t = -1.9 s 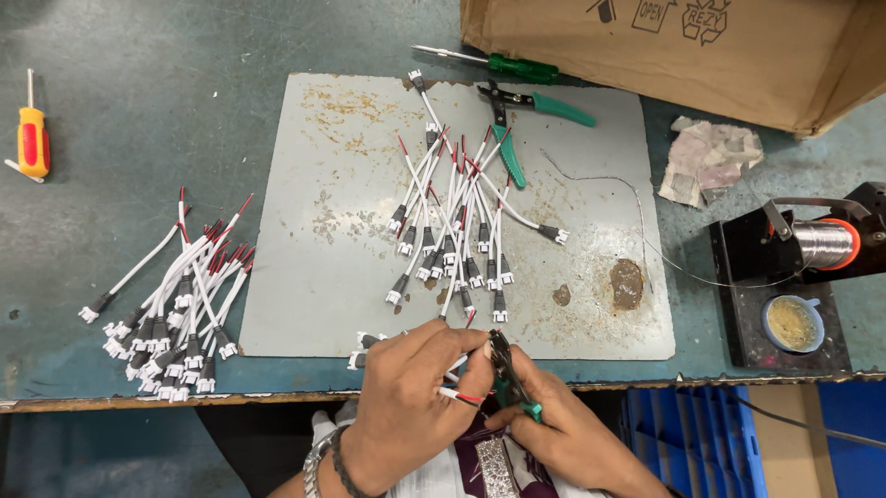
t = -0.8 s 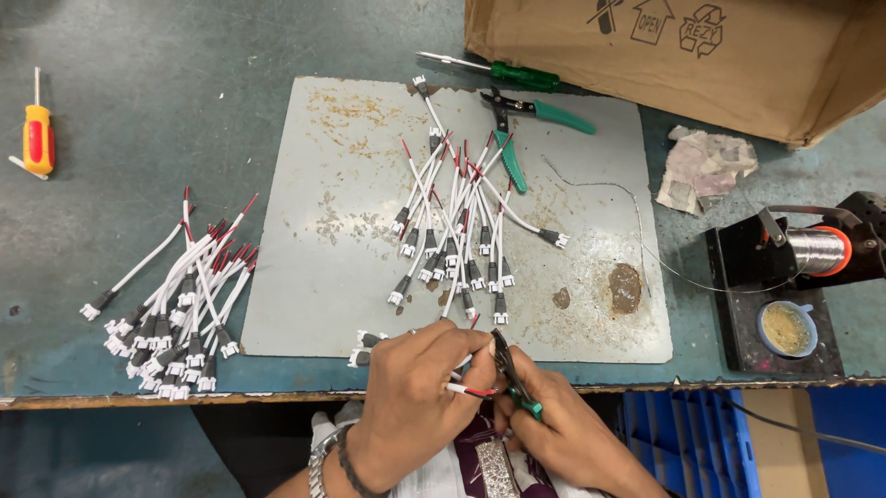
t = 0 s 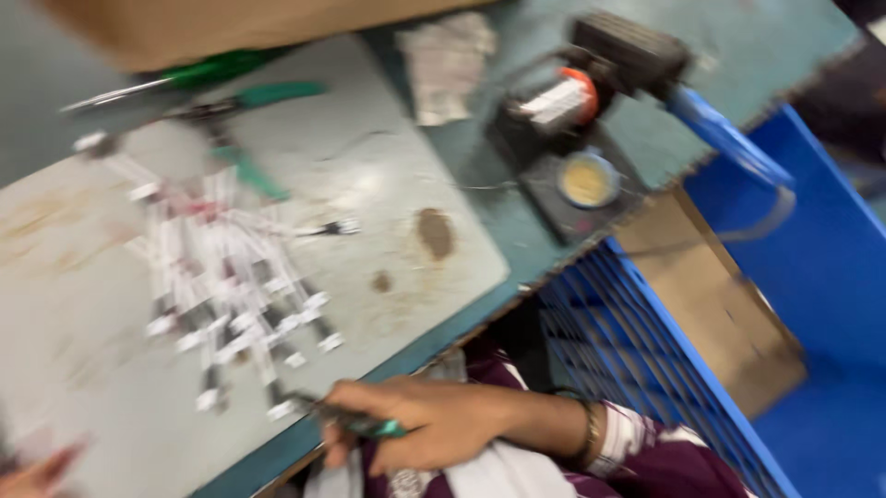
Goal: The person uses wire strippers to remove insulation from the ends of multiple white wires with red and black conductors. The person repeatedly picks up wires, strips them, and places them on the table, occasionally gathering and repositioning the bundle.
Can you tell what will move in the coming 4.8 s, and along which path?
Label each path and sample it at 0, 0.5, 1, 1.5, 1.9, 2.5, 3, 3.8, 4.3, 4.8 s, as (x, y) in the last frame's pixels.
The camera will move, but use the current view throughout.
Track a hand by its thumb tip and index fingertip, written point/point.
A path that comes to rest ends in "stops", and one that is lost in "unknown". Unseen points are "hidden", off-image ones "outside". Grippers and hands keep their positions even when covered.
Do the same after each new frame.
green-handled wire stripper: (353, 421) (432, 356) (422, 341) (424, 341) (413, 344) (413, 348) (401, 367) (399, 372) (395, 374) (383, 386)
small bunch of white connector wires: (278, 435) (275, 430) outside outside stops
white connector wire: hidden hidden hidden outside (266, 379) (291, 400) (283, 405) (290, 413) (298, 409) (295, 403)
left hand: (86, 382)/(104, 363) (259, 425)/(290, 397) outside outside (271, 365)/(295, 351) (306, 373)/(321, 360) (312, 380)/(313, 378) (319, 387)/(312, 384) (325, 384)/(327, 378) (319, 384)/(330, 373)
right hand: (378, 465)/(341, 436) (442, 394)/(400, 367) (412, 325)/(396, 351) (432, 371)/(401, 353) (417, 373)/(392, 353) (423, 385)/(381, 340) (419, 405)/(373, 342) (415, 405)/(355, 344) (411, 406)/(352, 359) (401, 423)/(349, 391)

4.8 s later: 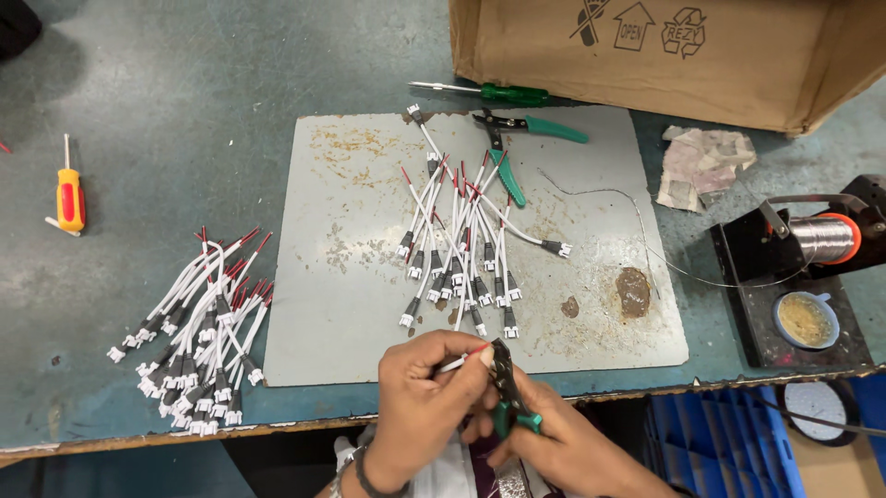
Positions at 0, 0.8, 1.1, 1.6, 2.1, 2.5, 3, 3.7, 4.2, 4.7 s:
green-handled wire stripper: (508, 396) (515, 394) (519, 394) (556, 387) (566, 381) (561, 376) (564, 376) (577, 374) (611, 255) hidden
white connector wire: (454, 364) (450, 363) (377, 346) hidden hidden hidden hidden hidden hidden hidden
bundle of white connector wires: hidden hidden hidden (433, 275) (428, 279) (430, 279) (403, 251) (397, 204) (381, 196) (365, 179)
left hand: (482, 359)/(490, 356) (479, 346)/(493, 355) (409, 320)/(414, 313) (311, 267)/(274, 237) (497, 340)/(449, 315) (497, 331)/(451, 329) (413, 273)/(398, 288) (395, 231)/(380, 226) (369, 217)/(361, 205) (382, 155)/(400, 168)
right hand: (511, 436)/(476, 383) (520, 438)/(482, 394) (525, 436)/(488, 395) (559, 426)/(528, 388) (566, 423)/(539, 382) (557, 420)/(527, 381) (556, 418)/(527, 377) (571, 422)/(540, 371) (602, 274)/(617, 235) (421, 136)/(423, 115)

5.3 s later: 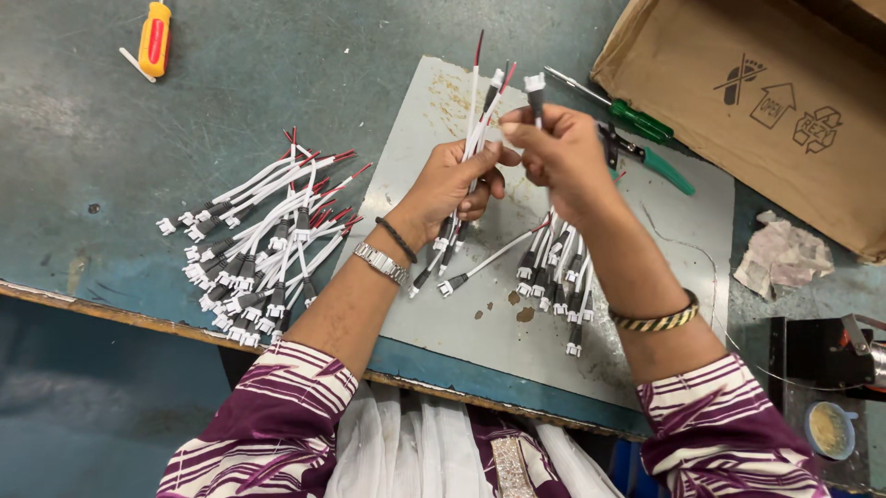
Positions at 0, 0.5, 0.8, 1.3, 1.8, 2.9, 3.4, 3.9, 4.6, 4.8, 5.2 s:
bundle of white connector wires: (469, 159) (475, 163) (480, 168) (468, 175) (454, 170) (461, 187) (426, 162) (461, 203) (538, 275) (537, 279) (543, 290)
white connector wire: (539, 122) (537, 115) (546, 105) (563, 125) (535, 219) (503, 164) (470, 230) (607, 237) hidden hidden hidden
left hand: (500, 141)/(515, 162) (507, 152)/(521, 161) (510, 160)/(530, 170) (483, 136)/(519, 150) (460, 116)/(491, 132) (479, 137)/(509, 144) (406, 108)/(435, 123) (452, 159)/(494, 155) (553, 262)/(574, 303) (558, 280)/(577, 312) (569, 303)/(581, 337)
right hand: (510, 124)/(506, 119) (501, 121)/(505, 97) (509, 101)/(521, 93) (584, 163)/(577, 150) (530, 220)/(514, 209) (496, 206)/(467, 197) (467, 250)/(494, 234) (592, 288)/(605, 284) (540, 348)/(549, 348) (530, 349)/(558, 361) (588, 332)/(610, 314)

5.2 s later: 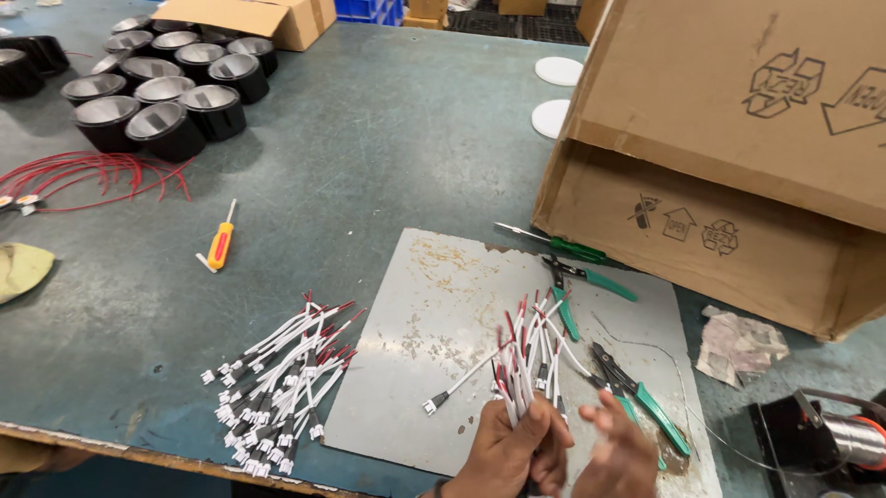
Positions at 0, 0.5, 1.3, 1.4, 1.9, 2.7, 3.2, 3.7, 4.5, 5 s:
bundle of white connector wires: (521, 401) (512, 440) (509, 428) (509, 426) (474, 427) (442, 440) (426, 432) (216, 454) (381, 416) (458, 364)
white connector wire: hidden (525, 419) (525, 406) (525, 403) (503, 413) (481, 435) (491, 417) hidden hidden hidden
left hand: (536, 408)/(560, 444) (531, 452)/outside (521, 431)/(536, 486) (521, 430)/(535, 485) (501, 419)/(518, 440) (462, 443)/(480, 426) (418, 396)/(445, 425) (197, 425)/(235, 459) (402, 410)/(445, 386) (466, 388)/(438, 374)
right hand: (575, 441)/(590, 419) (547, 403)/(533, 387) (539, 394)/(532, 395) (538, 392)/(531, 393) (531, 396)/(526, 397) (513, 420)/(510, 415) (545, 392)/(535, 391) (377, 356)/(383, 303) outside/(399, 449) (602, 427)/(617, 396)

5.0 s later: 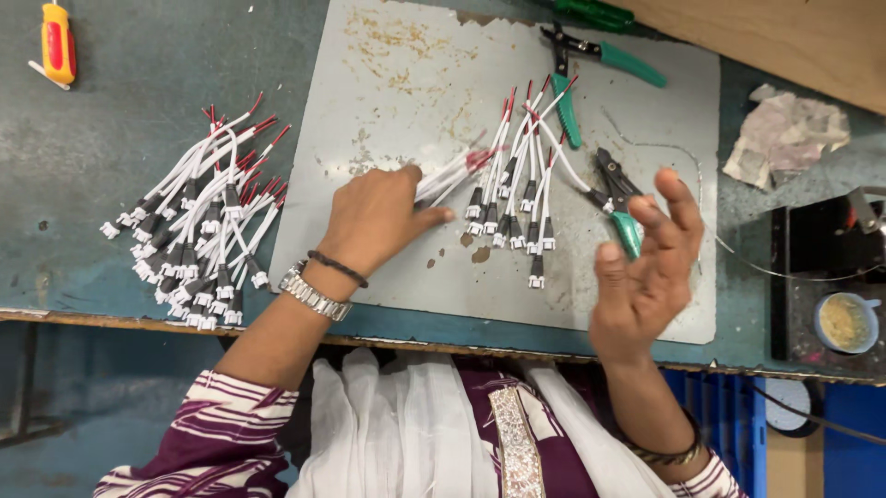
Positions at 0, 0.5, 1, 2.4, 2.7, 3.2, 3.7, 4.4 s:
bundle of white connector wires: (432, 187) (465, 166) (515, 154) (517, 300) (513, 323) (505, 238) (490, 266) (493, 280)
left hand: (442, 213)/(409, 200) (489, 154)/(503, 171) (556, 142)/(586, 94) (547, 292)/(539, 326) (549, 310)/(544, 343) (539, 225)/(561, 221) (511, 242)/(542, 237) (524, 269)/(535, 259)
right hand: (597, 249)/(621, 213) (484, 290)/(485, 239) (548, 211)/(587, 140) (620, 323)/(633, 251) (570, 293)/(543, 230) (588, 152)/(594, 118) (519, 195)/(518, 168) (609, 248)/(645, 201)

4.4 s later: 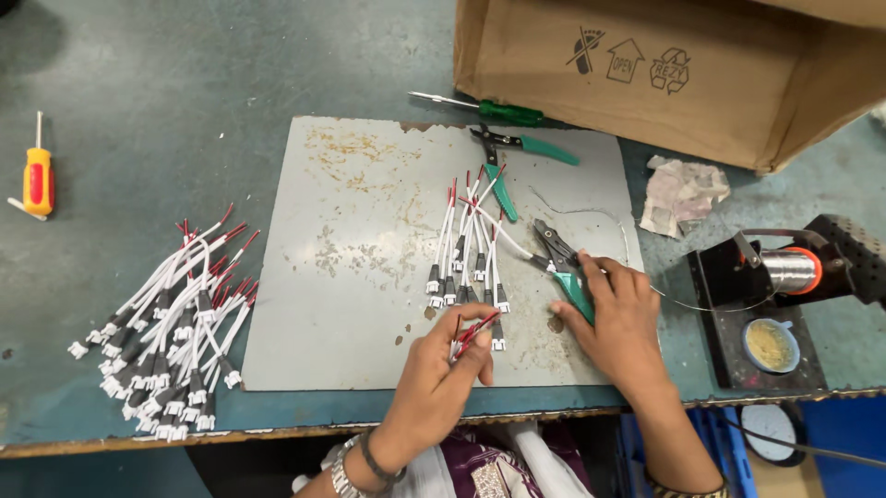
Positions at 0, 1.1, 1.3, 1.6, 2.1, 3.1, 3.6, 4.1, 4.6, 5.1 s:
green-handled wire stripper: (568, 270) (629, 332) (591, 336) (542, 349) (526, 348) (509, 306) (329, 189) (534, 306) (504, 316) (543, 319)
bundle of white connector wires: (460, 349) (451, 365) (437, 372) (415, 374) (397, 383) (372, 408) (297, 431) (427, 407) (445, 435) (431, 407)
white connector wire: hidden hidden hidden hidden (423, 359) (436, 393) hidden hidden hidden hidden
left hand: (485, 334)/(495, 323) (484, 357)/(481, 362) (469, 364)/(468, 361) (451, 359)/(449, 360) (439, 350)/(434, 360) (354, 343)/(402, 351) (279, 385)/(305, 377) (454, 370)/(463, 376) (465, 399)/(491, 407) (450, 377)/(465, 380)
right hand: (564, 303)/(585, 257) (607, 349)/(610, 308) (563, 363)/(568, 314) (528, 397)/(511, 322) (509, 400)/(491, 336) (465, 346)/(481, 301) (309, 218)/(321, 176) (475, 326)/(496, 294) (459, 357)/(472, 325) (510, 353)/(508, 313)

